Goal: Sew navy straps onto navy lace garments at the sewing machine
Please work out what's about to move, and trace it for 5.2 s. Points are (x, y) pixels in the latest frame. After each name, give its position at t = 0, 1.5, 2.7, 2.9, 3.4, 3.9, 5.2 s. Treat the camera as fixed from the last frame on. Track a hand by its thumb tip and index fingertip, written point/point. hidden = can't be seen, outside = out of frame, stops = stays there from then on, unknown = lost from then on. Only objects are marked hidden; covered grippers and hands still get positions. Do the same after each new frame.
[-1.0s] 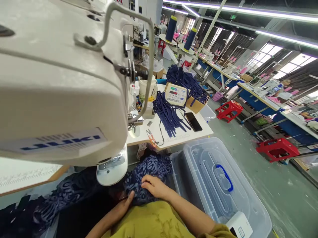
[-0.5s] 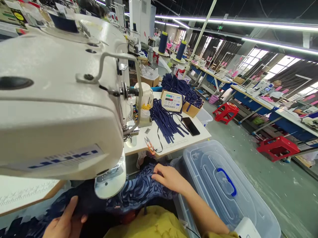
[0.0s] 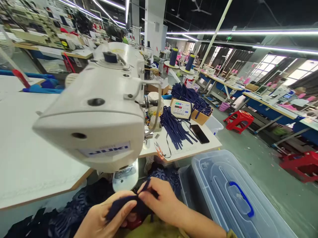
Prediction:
navy lace garment: (141, 200) (141, 194) (142, 193) (146, 191) (127, 204) (141, 200) (135, 196)
left hand: (132, 205)/(135, 203) (123, 194)/(126, 178) (125, 193)/(126, 178) (130, 193)/(128, 177) (76, 203)/(75, 192) (116, 203)/(130, 183) (107, 204)/(126, 181)
right hand: (139, 195)/(141, 194) (136, 167)/(132, 172) (146, 171)/(147, 174) (155, 170)/(154, 171) (128, 176)/(135, 182) (141, 166)/(139, 167) (137, 163)/(133, 164)

